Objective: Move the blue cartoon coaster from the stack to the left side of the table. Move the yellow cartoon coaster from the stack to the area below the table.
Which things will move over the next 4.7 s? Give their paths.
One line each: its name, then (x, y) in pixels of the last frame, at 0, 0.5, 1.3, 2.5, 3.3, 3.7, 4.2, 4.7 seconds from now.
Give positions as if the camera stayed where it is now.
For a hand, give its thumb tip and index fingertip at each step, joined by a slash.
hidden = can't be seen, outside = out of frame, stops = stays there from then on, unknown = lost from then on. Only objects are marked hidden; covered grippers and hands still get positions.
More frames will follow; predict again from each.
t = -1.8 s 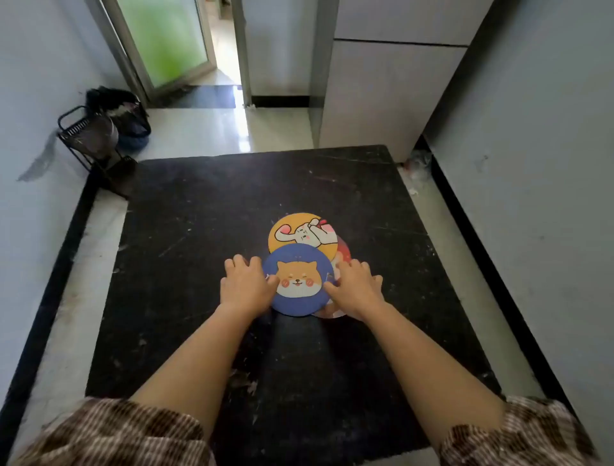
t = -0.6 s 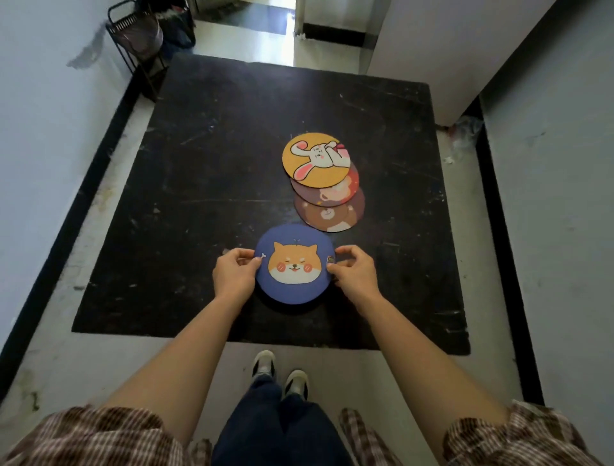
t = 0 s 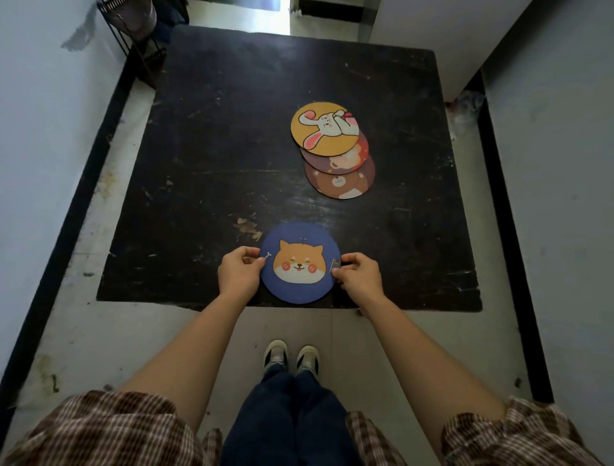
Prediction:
yellow rabbit coaster: (324, 129) (324, 129) (324, 129) (324, 129) (324, 129) (324, 129) (327, 129) (364, 126)
left hand: (263, 256)/(261, 253) (262, 260)/(258, 253) (276, 246)/(267, 235) (454, 180)/(432, 177) (382, 139)/(376, 142) (347, 140)/(330, 144) (332, 145)/(321, 161) (364, 143)/(356, 152)
right hand: (331, 269)/(338, 261) (332, 271)/(336, 266) (336, 260)/(350, 254) (492, 179)/(488, 164) (406, 121)/(398, 114) (354, 104)/(343, 97) (335, 106)/(330, 101) (371, 103)/(373, 101)

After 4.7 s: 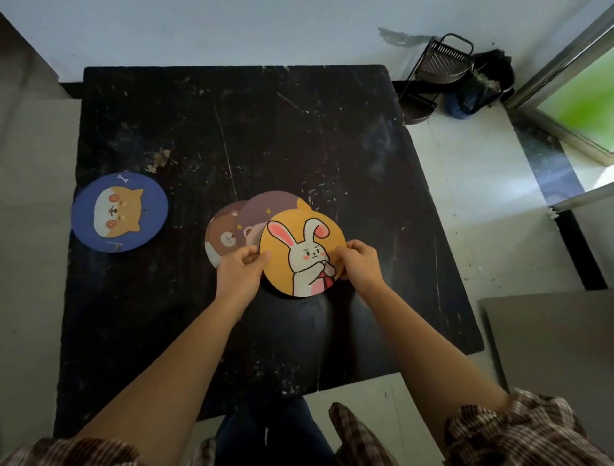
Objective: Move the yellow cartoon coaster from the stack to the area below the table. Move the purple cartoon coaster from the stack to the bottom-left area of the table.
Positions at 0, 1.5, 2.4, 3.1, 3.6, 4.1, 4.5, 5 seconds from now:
yellow rabbit coaster: (302, 253) (294, 345) stops
left hand: (267, 250)/(264, 249) (257, 342)/(249, 328) (252, 340)/(247, 324) (324, 310)/(317, 290) (440, 283)/(419, 261) (441, 227)/(421, 215) (414, 195)/(391, 190) (391, 197)/(368, 201)
right hand: (335, 255)/(338, 256) (335, 358)/(339, 366) (336, 360)/(338, 355) (377, 329)/(385, 321) (490, 298)/(488, 276) (482, 225)/(479, 207) (443, 185)/(435, 172) (406, 170)/(390, 162)

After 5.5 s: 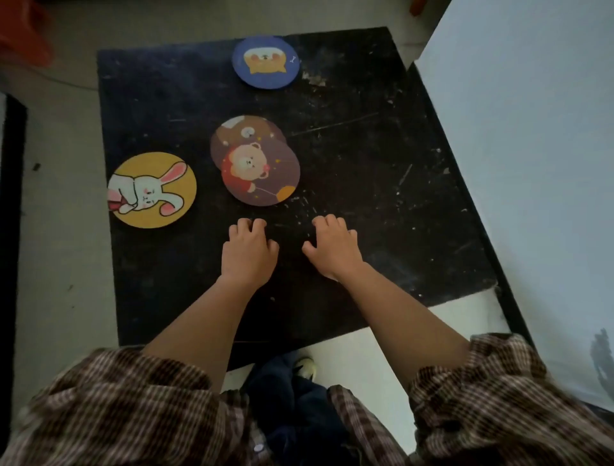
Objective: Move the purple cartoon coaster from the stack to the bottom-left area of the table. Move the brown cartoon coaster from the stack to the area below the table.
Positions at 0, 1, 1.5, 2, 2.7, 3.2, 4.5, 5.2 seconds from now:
purple coaster with pink bear and balloon: (261, 172) (264, 173) (293, 197) (338, 270) (334, 288) stops
left hand: (273, 238)/(261, 217) (237, 180)/(227, 179) (264, 212)/(266, 210) (307, 277)/(301, 275) (300, 304)/(293, 296) (303, 306)/(293, 297) (357, 265)/(342, 251) (444, 252)/(420, 245)
right hand: (305, 238)/(313, 220) (284, 169)/(300, 162) (323, 197)/(316, 180) (363, 256)/(361, 245) (371, 279)/(363, 261) (370, 280)/(370, 272) (399, 270)/(405, 251) (466, 244)/(458, 218)

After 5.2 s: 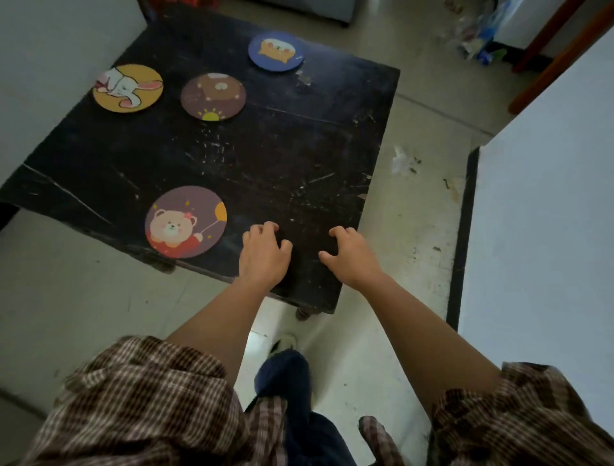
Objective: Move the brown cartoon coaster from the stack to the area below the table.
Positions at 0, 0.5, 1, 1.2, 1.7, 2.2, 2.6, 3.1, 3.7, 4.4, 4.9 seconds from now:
brown coaster with bear and sun: (213, 97) (213, 97) (213, 97) (213, 97) (213, 97) (213, 97) (215, 98) (229, 100) (276, 113) (343, 143) (345, 150)
left hand: (284, 237)/(274, 224) (282, 207)/(268, 199) (271, 180)/(253, 175) (272, 162)/(251, 160) (270, 131)/(248, 136) (226, 110)/(208, 115) (211, 106)/(203, 120) (211, 107)/(213, 114) (277, 129)/(283, 130) (340, 163)/(332, 168) (342, 176)/(327, 175)
right hand: (318, 250)/(331, 228) (314, 210)/(317, 189) (297, 163)/(293, 144) (297, 146)/(289, 128) (284, 112)/(272, 100) (237, 81)/(231, 74) (216, 81)/(207, 71) (226, 80)/(233, 79) (290, 94)/(281, 97) (362, 126)/(360, 126) (363, 134)/(367, 135)

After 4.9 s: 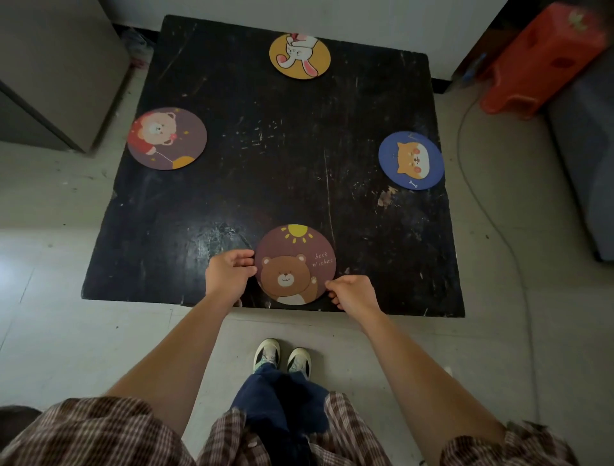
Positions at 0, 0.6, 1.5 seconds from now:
left hand: (253, 268)/(252, 252) (247, 271)/(246, 257) (240, 270)/(236, 255)

